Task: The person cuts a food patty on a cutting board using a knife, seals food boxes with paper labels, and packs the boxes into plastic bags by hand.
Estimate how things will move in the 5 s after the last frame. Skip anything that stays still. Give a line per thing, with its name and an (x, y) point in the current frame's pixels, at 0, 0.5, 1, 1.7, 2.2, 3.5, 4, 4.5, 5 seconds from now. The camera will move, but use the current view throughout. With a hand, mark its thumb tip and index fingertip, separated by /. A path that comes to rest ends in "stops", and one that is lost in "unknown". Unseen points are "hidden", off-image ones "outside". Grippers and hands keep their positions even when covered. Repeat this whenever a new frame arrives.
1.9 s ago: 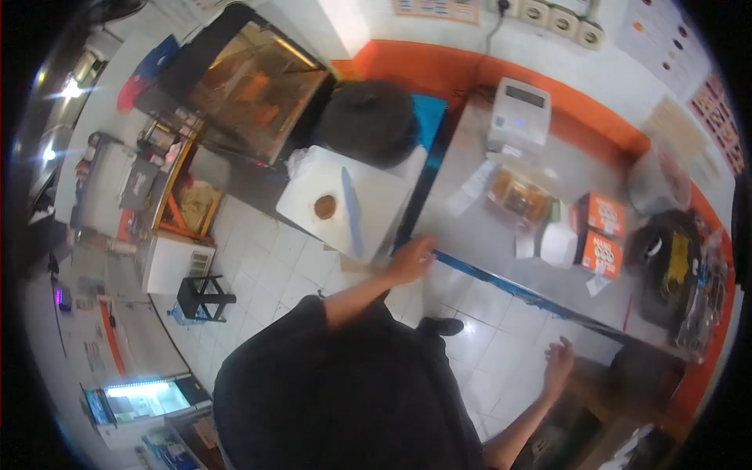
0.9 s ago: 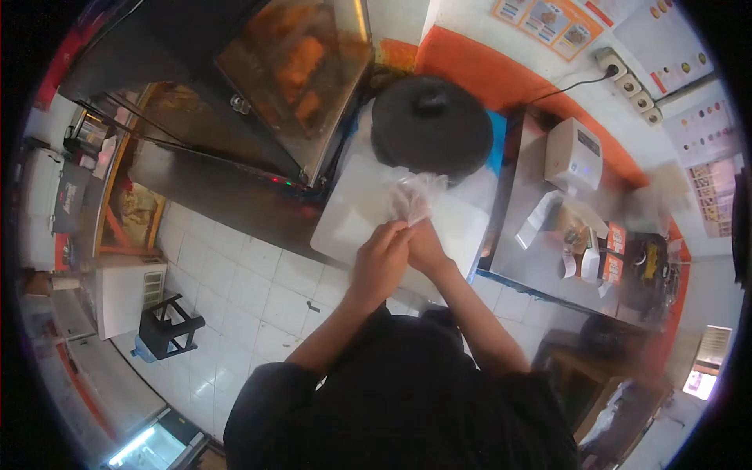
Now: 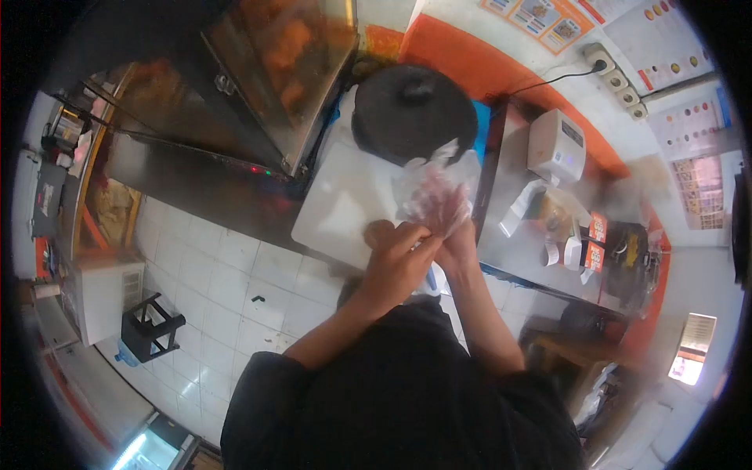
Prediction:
blue kitchen knife: (431, 280) (431, 280) (431, 280) (427, 249) (421, 247) (397, 241) (401, 228) (395, 191) (396, 185)
left hand: (433, 246)/(439, 235) (521, 292)/(524, 286) (469, 351)/(455, 337) (467, 384)/(459, 381) (385, 328)/(381, 325) (354, 227)/(351, 233) (362, 211)/(360, 219) (358, 263)/(357, 260) (386, 313)/(382, 309)
right hand: (467, 189)/(431, 174) (540, 210)/(498, 189) (385, 255)/(367, 233) (426, 264)/(416, 244) (442, 246)/(441, 242) (415, 249)/(420, 242) (416, 235)/(424, 231) (419, 203)/(423, 194) (385, 250)/(372, 237)

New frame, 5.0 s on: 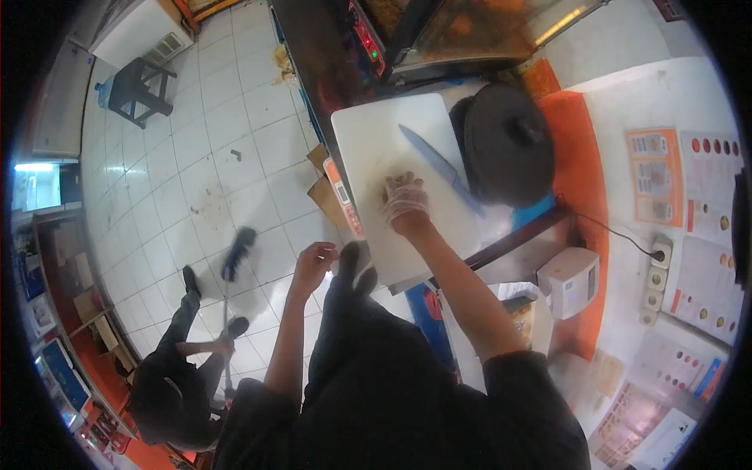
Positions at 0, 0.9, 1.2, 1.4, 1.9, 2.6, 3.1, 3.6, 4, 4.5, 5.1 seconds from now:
round brown patty: (397, 190) (512, 327) (510, 381) (504, 367) (502, 366) (502, 366) (502, 366) (502, 366) (484, 379) hidden hidden
small white food box with yellow lettering: hidden (504, 365) (504, 365) (504, 365) (504, 365) (504, 365) (504, 365) (496, 383) (494, 377) (488, 393) (484, 380)
left hand: (334, 253)/(333, 247) (356, 332)/(355, 323) (397, 377)/(394, 367) (432, 384)/(431, 372) (521, 397)/(542, 387) (392, 121)/(392, 115) (512, 327)/(510, 321) (508, 382)/(499, 369) (488, 371)/(482, 367) (488, 400)/(481, 391) (477, 383)/(472, 371)
right hand: (388, 205)/(390, 184) (533, 341)/(532, 327) (525, 383)/(524, 377) (511, 381)/(516, 374) (537, 369)/(543, 355) (495, 391)/(497, 377) (523, 380)/(523, 377) (512, 383)/(516, 378) (509, 393)/(515, 385) (490, 402)/(502, 393) (488, 396)/(487, 391)

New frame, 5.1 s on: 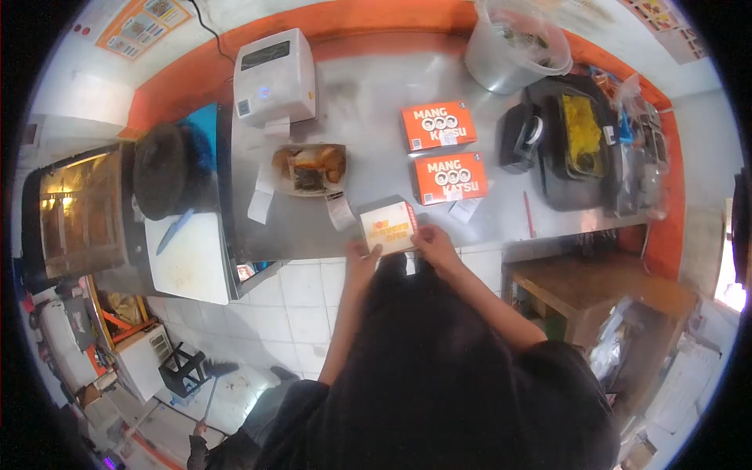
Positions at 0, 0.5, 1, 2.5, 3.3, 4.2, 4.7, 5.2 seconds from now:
long white label strip: (262, 194) (262, 194) (262, 194) (260, 175) (266, 185) (260, 187) (254, 185) (250, 182)
left hand: (379, 245)/(364, 243) (372, 236)/(371, 235) (290, 215)/(287, 214) (255, 204)/(254, 195) (256, 195)/(250, 178) (249, 199)/(247, 191) (245, 196)/(242, 187) (242, 195)/(235, 181)
right hand: (411, 237)/(416, 227) (411, 232)/(408, 225) (412, 225)/(413, 214) (261, 199)/(262, 189) (266, 205)/(266, 198) (250, 196)/(256, 193) (247, 194)/(248, 191) (246, 194)/(244, 187)

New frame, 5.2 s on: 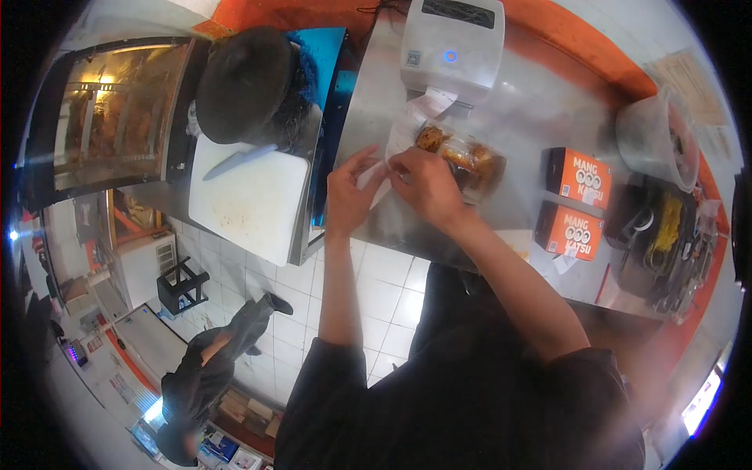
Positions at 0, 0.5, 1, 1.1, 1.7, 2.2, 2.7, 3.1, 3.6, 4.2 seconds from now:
long white label strip: (394, 155) (395, 159) (396, 166) (396, 166) (398, 161) (397, 161) (389, 174) (377, 164) (389, 173) (389, 173)
small white paper label: hidden hidden hidden hidden hidden (407, 163) (415, 161) (441, 165) (533, 253) (544, 298)
left hand: (386, 172)/(378, 148) (391, 177)/(377, 145) (394, 177)/(382, 147) (394, 177)/(382, 148) (401, 179)/(387, 150) (395, 169)/(385, 147) (392, 171)/(382, 156) (370, 176)/(359, 167) (507, 258)/(508, 246) (541, 282)/(542, 268)
right hand: (396, 176)/(396, 166) (398, 180)/(400, 168) (408, 179)/(408, 177) (409, 179)/(408, 178) (411, 177)/(407, 167) (425, 169)/(424, 156) (437, 163)/(436, 153) (457, 170)/(458, 163) (556, 265)/(554, 256) (554, 305)/(554, 295)

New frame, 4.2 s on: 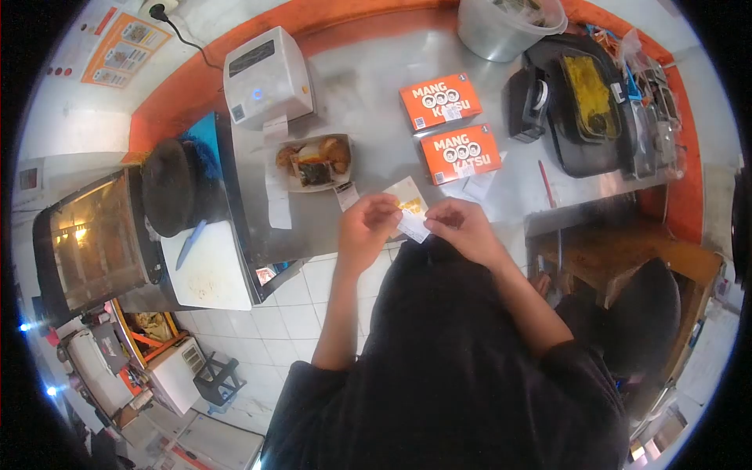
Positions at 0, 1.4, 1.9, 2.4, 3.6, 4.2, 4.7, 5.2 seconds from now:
small white food box with yellow lettering: (405, 202) (431, 175) (411, 185) (373, 173) (462, 133) (462, 133) (463, 135) (429, 69)
orange Mang Katsu box: (461, 154) (461, 154) (461, 154) (461, 154) (461, 154) (458, 154) (460, 154) (434, 101)
small white paper label: (414, 227) (465, 182) (441, 179) hidden hidden hidden hidden hidden
left hand: (397, 213)/(393, 200) (438, 219)/(418, 172) (420, 208)/(400, 157) (367, 221)/(353, 152) (365, 174)/(375, 131) (450, 191)/(431, 127) (453, 174)/(441, 126) (431, 131)/(424, 85)
right hand: (431, 227)/(426, 218) (460, 186)/(479, 150) (430, 184)/(440, 166) (382, 169)/(399, 155) (494, 177)/(508, 165) (512, 184)/(512, 184) (512, 168)/(502, 160) (483, 106)/(486, 106)

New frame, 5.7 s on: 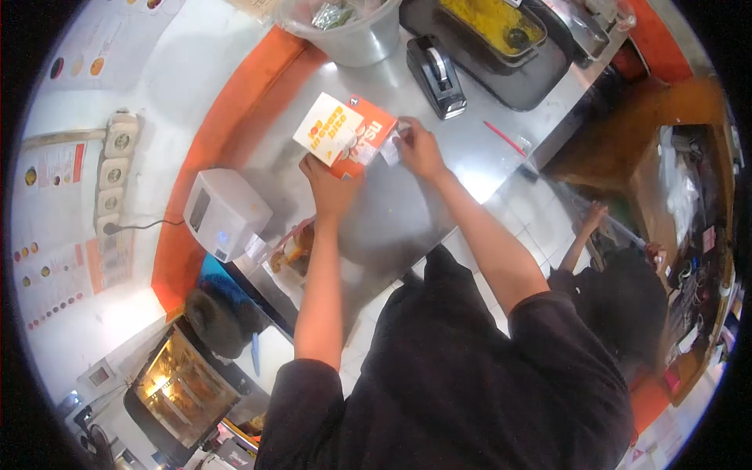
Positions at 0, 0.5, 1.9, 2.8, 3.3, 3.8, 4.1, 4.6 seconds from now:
left hand: (360, 173)/(324, 148) (300, 282)/(283, 272) (386, 410)/(387, 410) (435, 453)/(437, 451) (494, 443)/(493, 438) (479, 447)/(476, 443) (487, 434)/(485, 430) (499, 427)/(499, 425)
right hand: (397, 139)/(403, 121) (387, 235)/(389, 230) (511, 402)/(514, 401) (519, 429)/(520, 422) (555, 410)/(556, 405) (557, 415)/(556, 412) (558, 412)/(557, 408) (567, 407)/(567, 403)

